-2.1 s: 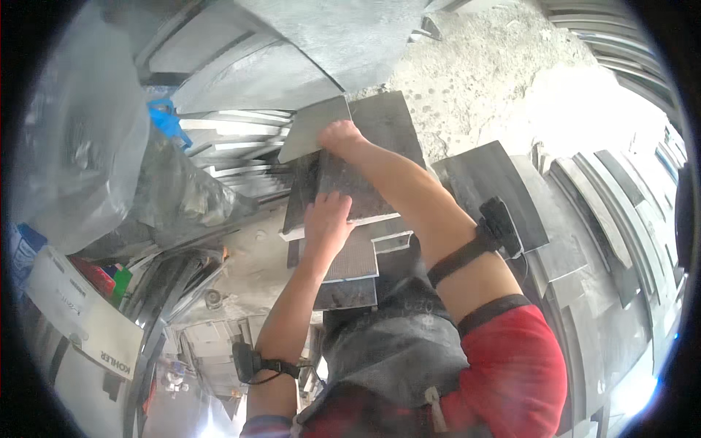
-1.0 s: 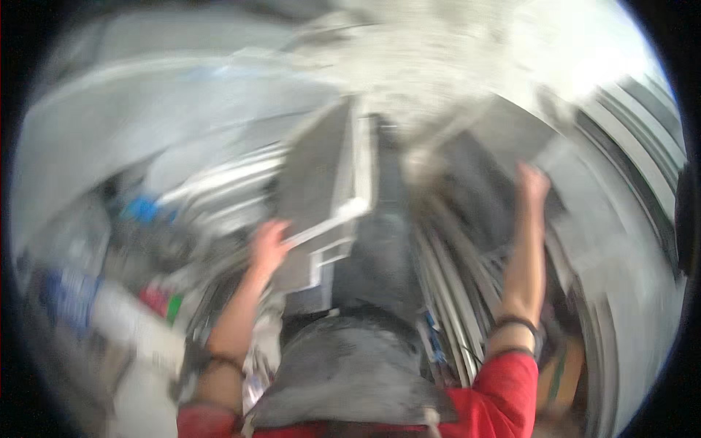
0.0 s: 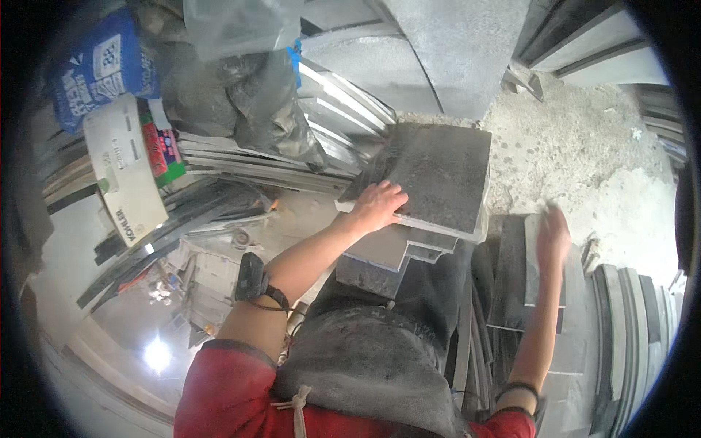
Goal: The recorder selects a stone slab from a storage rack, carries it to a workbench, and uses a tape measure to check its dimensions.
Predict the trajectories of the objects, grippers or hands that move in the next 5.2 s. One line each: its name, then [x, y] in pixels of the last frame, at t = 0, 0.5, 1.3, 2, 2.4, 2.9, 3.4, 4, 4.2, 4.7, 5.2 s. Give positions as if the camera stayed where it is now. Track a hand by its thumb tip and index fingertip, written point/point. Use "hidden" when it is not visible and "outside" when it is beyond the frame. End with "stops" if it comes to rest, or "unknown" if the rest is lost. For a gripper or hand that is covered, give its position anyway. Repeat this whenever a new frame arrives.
wide dark stone slab: [436, 177] [436, 177] [447, 175] [444, 158] [428, 134] [423, 108] [436, 112] [434, 119] [433, 122] [436, 117] [436, 110]
large tapered light grey stone slab: [466, 49] [466, 49] [467, 59] [464, 56] [464, 56] [464, 56] outside [645, 153] [656, 154] [518, 15] [463, 35]
left hand: [396, 218]/[399, 201] [409, 218]/[411, 205] [410, 218]/[412, 203] [389, 176]/[393, 171] [375, 148]/[377, 142] [376, 110]/[377, 106] [382, 104]/[382, 99] [377, 120]/[376, 115] [375, 128]/[375, 122] [377, 113]/[376, 108] [377, 107]/[377, 98]
right hand: [540, 219]/[542, 209] [375, 71]/[350, 45] [497, 25]/outside [479, 205]/[472, 182] [453, 161]/[454, 153] [471, 104]/[472, 111] outside unknown

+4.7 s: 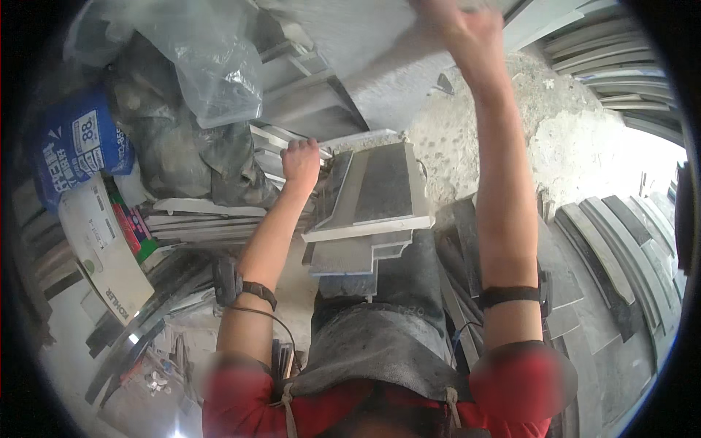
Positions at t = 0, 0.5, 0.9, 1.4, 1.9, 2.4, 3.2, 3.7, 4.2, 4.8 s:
orange tape measure: hidden hidden hidden hidden hidden [281, 152] hidden hidden hidden [327, 138]
wide dark stone slab: [359, 140] [358, 134] [351, 120] [351, 120] [351, 120] [351, 120] hidden hidden hidden hidden
large tapered light grey stone slab: [394, 49] [360, 77] [375, 91] hidden hidden hidden hidden hidden hidden hidden
small dark mottled stone offcut: [331, 188] [331, 188] [331, 188] [331, 188] [329, 163] [323, 145] [310, 131] [320, 133] hidden hidden
narrow charcoal stone slab: [383, 183] [383, 183] [383, 183] [383, 183] [382, 182] [383, 183] [358, 158] [354, 122] stops
left hand: [311, 151]/[308, 148] [310, 146]/[308, 139] [305, 144]/[303, 125] [330, 227]/[316, 213] [315, 190]/[311, 191] [305, 157]/[301, 158] [300, 152]/[308, 128] [309, 142]/[299, 118] [302, 152]/[301, 122] [330, 135]/[310, 124]
right hand: outside/[426, 1] outside [373, 5]/outside [386, 220]/[403, 198] [390, 226]/[403, 204] [389, 226]/[404, 209] [387, 166]/[384, 164] [375, 114]/[379, 110] [390, 229]/[396, 210] [382, 216]/[391, 202]

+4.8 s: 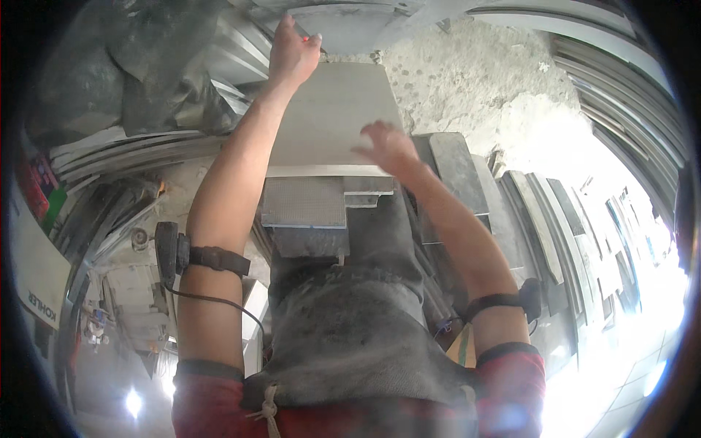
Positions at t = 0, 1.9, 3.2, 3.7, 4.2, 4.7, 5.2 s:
thick beige stone slab: [334, 118] [323, 66] hidden [330, 65] [330, 65] [330, 65] hidden
ribbed grey slab with blue edge: [305, 203] [305, 203] [312, 136] [312, 129] [320, 115] [309, 71] [304, 75]
narrow grey stone offcut: [368, 185] [368, 185] [355, 151] [368, 87] [386, 71] [384, 78] [384, 78]
wide grey slab with chipped edge: [257, 190] [257, 190] [257, 190] [257, 190] [257, 190] [257, 190] [317, 155]
left hand: [317, 36]/[288, 17] [288, 88]/[281, 66] [266, 206]/[269, 186] [271, 144]/[270, 140] [262, 119]/[262, 109] [253, 41]/[253, 29] [249, 150]/[239, 125]
right hand: [355, 151]/[367, 135] [378, 79]/[386, 54] [359, 167]/[363, 164] [400, 91]/[399, 84] [409, 74]/[411, 65] [353, 165]/[372, 155] [360, 173]/[372, 175]

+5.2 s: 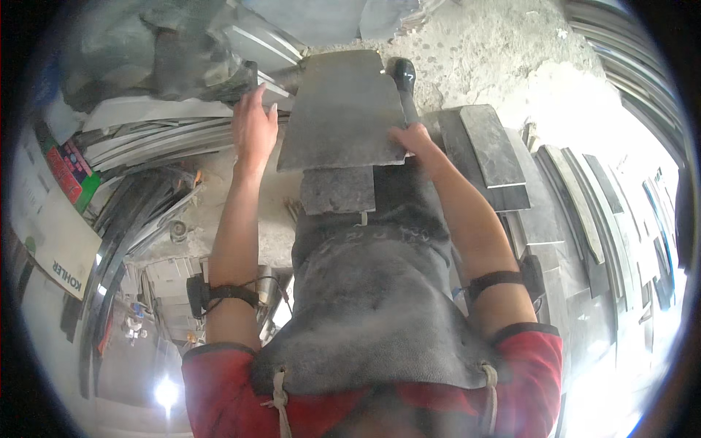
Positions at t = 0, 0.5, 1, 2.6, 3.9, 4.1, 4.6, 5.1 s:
orange tape measure: hidden hidden hidden [273, 80] [255, 124] [260, 95] [249, 172] [311, 176]
wide grey slab with chipped edge: [342, 112] [346, 115] [343, 110] [347, 44] [318, 24] stops
long narrow grey stone plank: [337, 189] [337, 189] [337, 189] [337, 189] [303, 89] [310, 62] hidden hidden
left hand: [273, 105]/[263, 84] outside outside [254, 56]/[272, 63] [259, 88]/[270, 87] [259, 65]/[274, 68] [253, 134]/[260, 141] [320, 143]/[317, 154]
right hand: [388, 132]/[401, 136] [392, 132]/[403, 136] [388, 131]/[398, 135] [418, 41]/[417, 42] [327, 75]/[325, 76] [345, 53]/[337, 60] [485, 168]/[488, 181] [489, 161]/[493, 175]

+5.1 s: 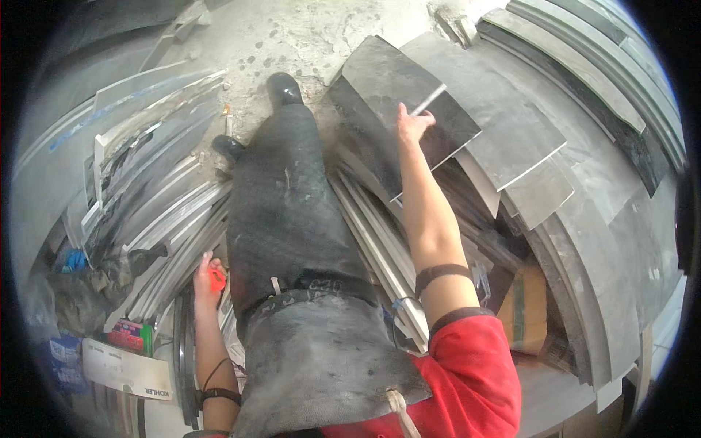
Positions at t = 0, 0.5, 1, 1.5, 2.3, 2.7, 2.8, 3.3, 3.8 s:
dark grey rectangular stone slab with dusty streaks: [392, 79] [324, 82] [184, 192] [183, 148] [280, 292] [334, 273] [323, 272] [313, 279] [303, 344]
orange tape measure: [217, 279] [253, 288] hidden hidden [241, 280] [157, 248] [140, 234] [187, 300] [255, 338]
left hand: [205, 254]/[212, 259] [240, 269]/[246, 268] [272, 277]/[276, 272] [315, 248]/[325, 238] [290, 264]/[306, 249] [336, 241]/[348, 244] [328, 241]/[342, 243] [312, 266]/[319, 261] [311, 335]/[315, 330]
right hand: [398, 103]/[422, 112] [365, 102]/[374, 103] [219, 150]/[220, 140] [162, 131]/[157, 124] [247, 280]/[247, 275] [165, 247]/[162, 243] [153, 231]/[149, 223] [191, 302]/[187, 297] [258, 339]/[257, 335]

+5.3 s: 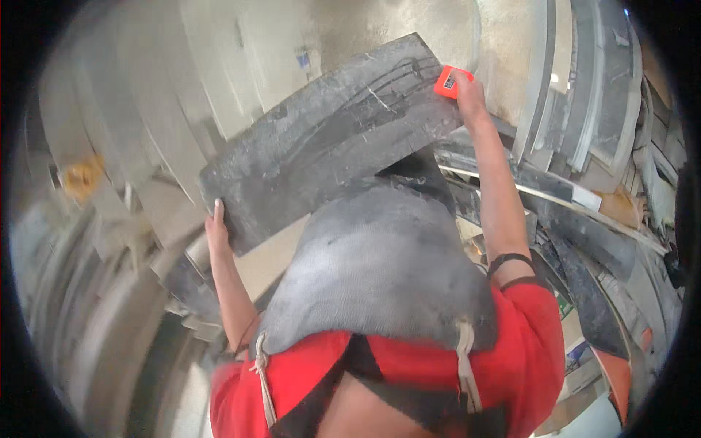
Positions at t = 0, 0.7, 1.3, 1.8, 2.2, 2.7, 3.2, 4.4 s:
dark grey rectangular stone slab with dusty streaks: [329, 142] [272, 125] outside hidden hidden hidden hidden hidden
orange tape measure: [452, 82] [456, 79] outside hidden hidden hidden hidden hidden
left hand: [214, 203]/[220, 206] [181, 169]/[190, 172] [134, 4]/[143, 11] unknown
right hand: [446, 71]/[438, 81] [461, 64]/[448, 62] unknown

